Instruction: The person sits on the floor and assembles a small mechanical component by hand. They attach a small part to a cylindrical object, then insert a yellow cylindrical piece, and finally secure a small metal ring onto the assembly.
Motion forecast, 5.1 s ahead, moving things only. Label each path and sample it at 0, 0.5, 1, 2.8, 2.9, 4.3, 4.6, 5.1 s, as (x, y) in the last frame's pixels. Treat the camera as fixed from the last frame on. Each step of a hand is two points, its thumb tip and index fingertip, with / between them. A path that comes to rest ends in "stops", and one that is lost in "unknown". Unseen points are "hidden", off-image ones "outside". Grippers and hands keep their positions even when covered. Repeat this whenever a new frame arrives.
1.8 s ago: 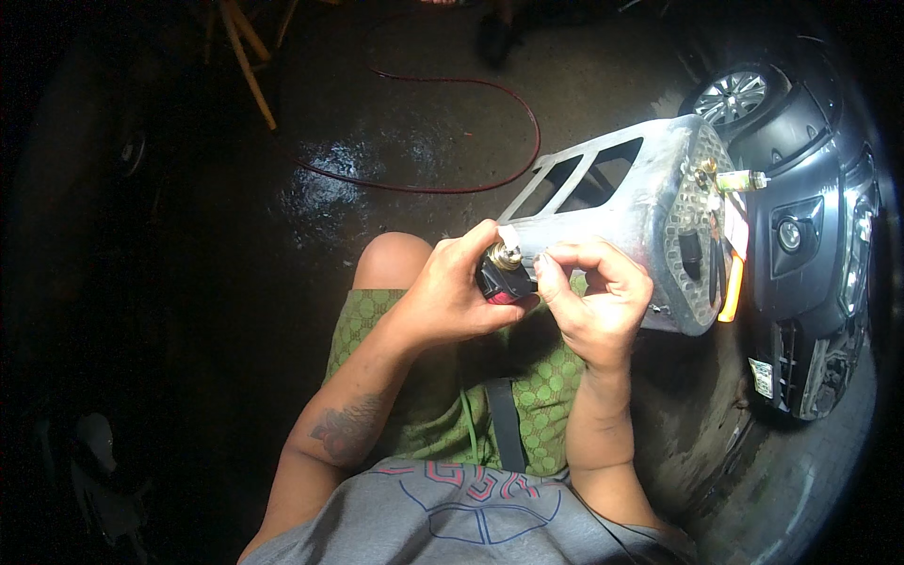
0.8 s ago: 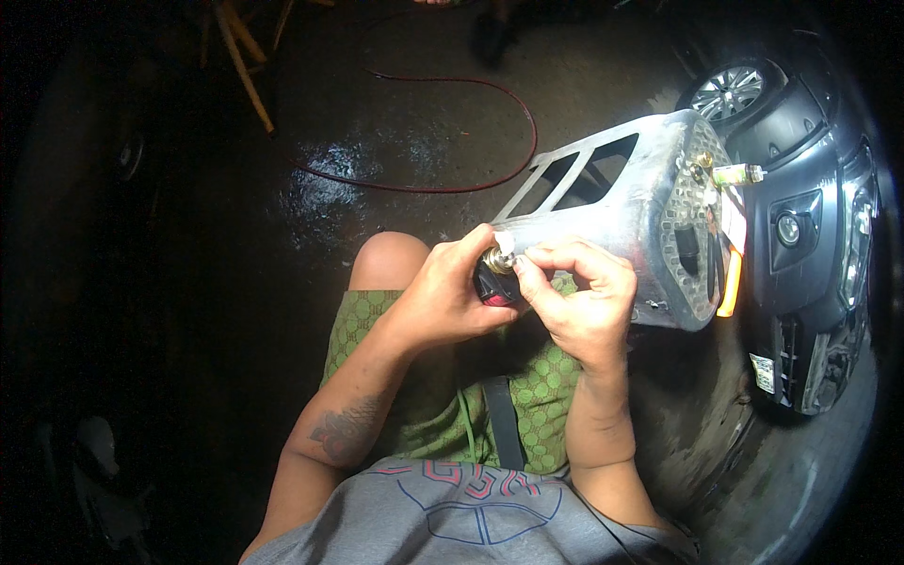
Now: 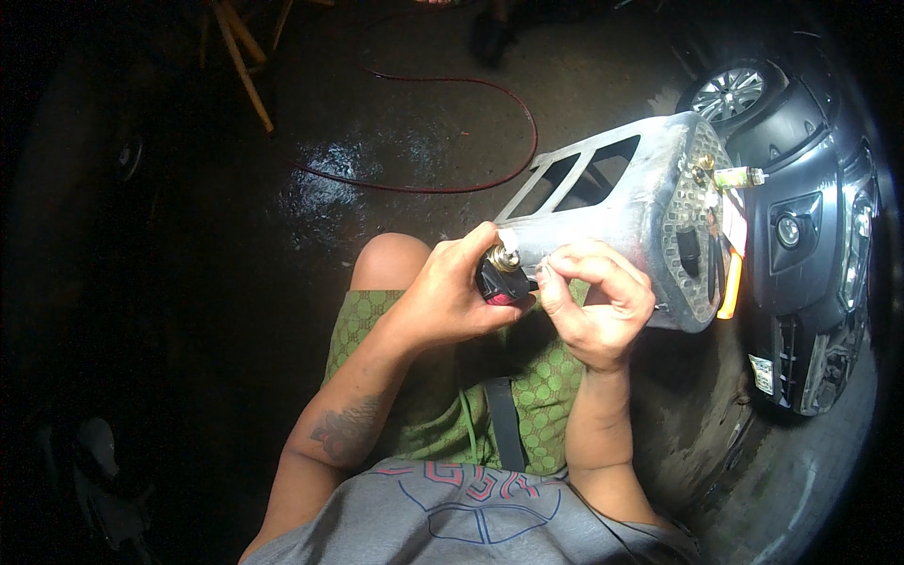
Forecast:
small metal tweezers: (537, 266) (523, 265) (525, 268) (556, 264) (558, 262) (523, 251) (510, 247) (519, 246)
right hand: (545, 271)/(555, 264) (535, 273)/(544, 269) (539, 277)/(546, 272) (559, 269)/(573, 266) (556, 269)/(570, 266) (534, 256)/(547, 252) (522, 255)/(532, 250) (527, 252)/(537, 245)

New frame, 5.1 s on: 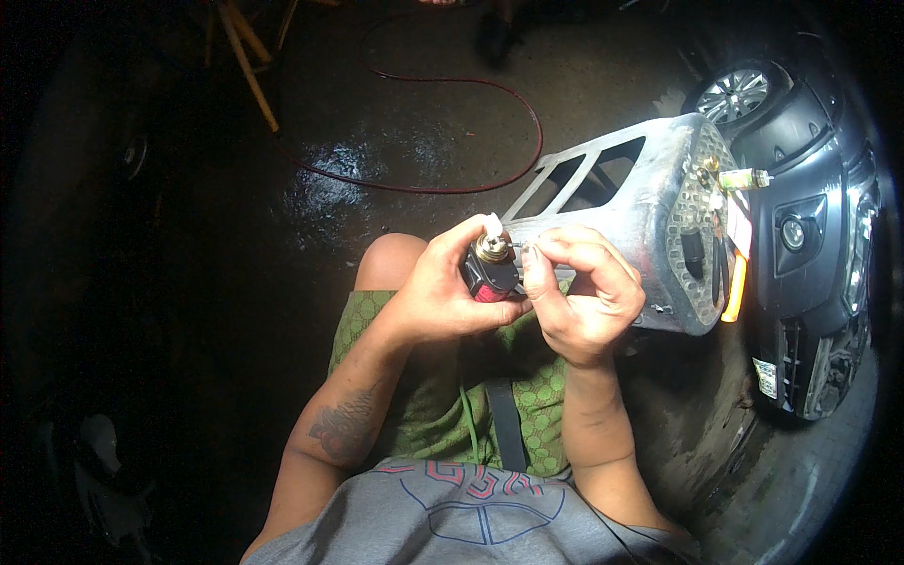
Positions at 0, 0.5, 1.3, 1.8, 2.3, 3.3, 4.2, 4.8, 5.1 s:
black and red vape device with brass top: (490, 270) (480, 258) (424, 234) (473, 216) (479, 224) (446, 299) stops
small metal tweezers: (523, 247) hidden hidden hidden hidden (496, 307) (500, 302) (482, 301) (482, 306)
left hand: (520, 305)/(510, 254) (497, 296)/(483, 219) (410, 219)/(420, 216) (508, 239)/(453, 221) (512, 249)/(460, 229) (496, 318)/(448, 279) (494, 314)/(449, 278) (488, 314)/(447, 277) (483, 315)/(447, 277)
right hand: (530, 253)/(540, 246) (546, 246)/(556, 243) (594, 205)/(593, 193) (565, 200)/(581, 193) (579, 191)/(579, 179) (500, 312)/(512, 300) (504, 306)/(519, 300) (488, 306)/(501, 300) (490, 312)/(499, 309)

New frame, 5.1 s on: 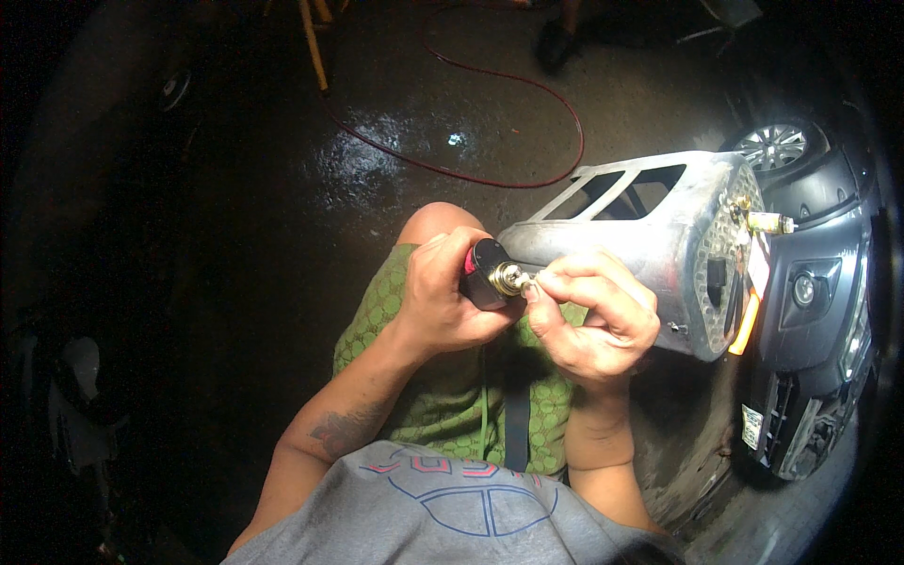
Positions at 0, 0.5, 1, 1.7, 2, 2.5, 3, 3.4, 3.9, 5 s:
small metal tweezers: (530, 281) (535, 281) (542, 285) (530, 279) (527, 282) (572, 281) (536, 284) (535, 279) (531, 284) (543, 277)
right hand: (535, 289)/(547, 286) (538, 286)/(557, 285) (546, 291)/(562, 286) (532, 287)/(550, 284) (529, 290)/(546, 288) (572, 283)/(591, 285) (534, 291)/(554, 292) (536, 286)/(555, 283) (535, 287)/(552, 293) (555, 282)/(568, 282)

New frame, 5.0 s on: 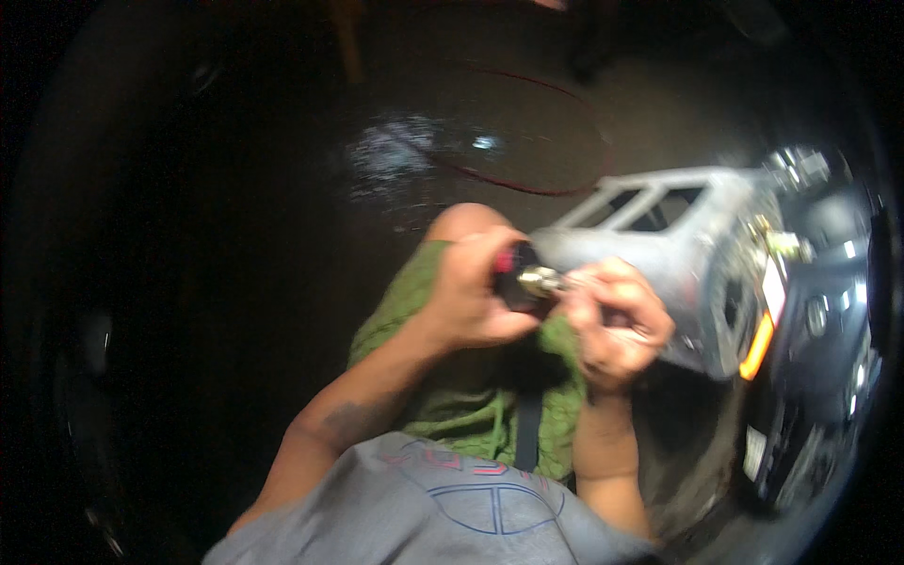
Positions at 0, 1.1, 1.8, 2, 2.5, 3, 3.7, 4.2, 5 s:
black and red vape device with brass top: (520, 277) (577, 241) (528, 265) (520, 271) (520, 269) (520, 270) (509, 268) (506, 267) (513, 276)
left hand: (549, 306)/(529, 254) (584, 271)/(554, 237) (558, 289)/(533, 248) (555, 294)/(529, 252) (550, 300)/(527, 253) (548, 301)/(528, 251) (540, 290)/(515, 256) (530, 282)/(513, 247) (541, 297)/(519, 253)
right hand: (575, 291)/(587, 292) (640, 240)/(641, 219) (591, 287)/(605, 268) (580, 296)/(592, 282) (562, 295)/(579, 282) (567, 288)/(582, 275) (583, 268)/(591, 259) (583, 269)/(590, 260) (552, 297)/(569, 287)

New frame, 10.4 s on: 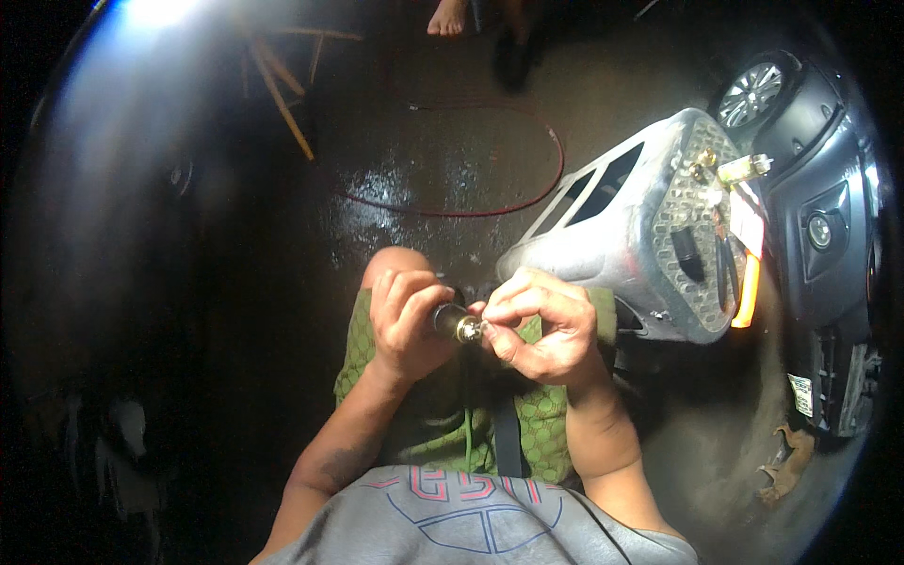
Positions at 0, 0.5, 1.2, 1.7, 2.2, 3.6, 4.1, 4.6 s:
black and red vape device with brass top: (453, 323) (460, 318) (466, 318) (463, 316) (465, 316) (453, 309) (434, 298) (433, 299)
small metal tweezers: (482, 326) (479, 319) (478, 319) (478, 316) hidden (484, 298) (457, 301) (459, 299)
left hand: (463, 308)/(446, 294) (471, 314)/(450, 294) (473, 318)/(456, 290) (469, 314)/(455, 291) (467, 321)/(456, 290) (471, 307)/(445, 284) (469, 302)/(437, 277) (467, 303)/(436, 278)
right hand: (490, 327)/(492, 318) (485, 322)/(488, 315) (489, 321)/(490, 315) (491, 318)/(491, 311) (487, 321)/(487, 314) (499, 294)/(503, 287) (469, 308)/(474, 302) (474, 304)/(477, 297)

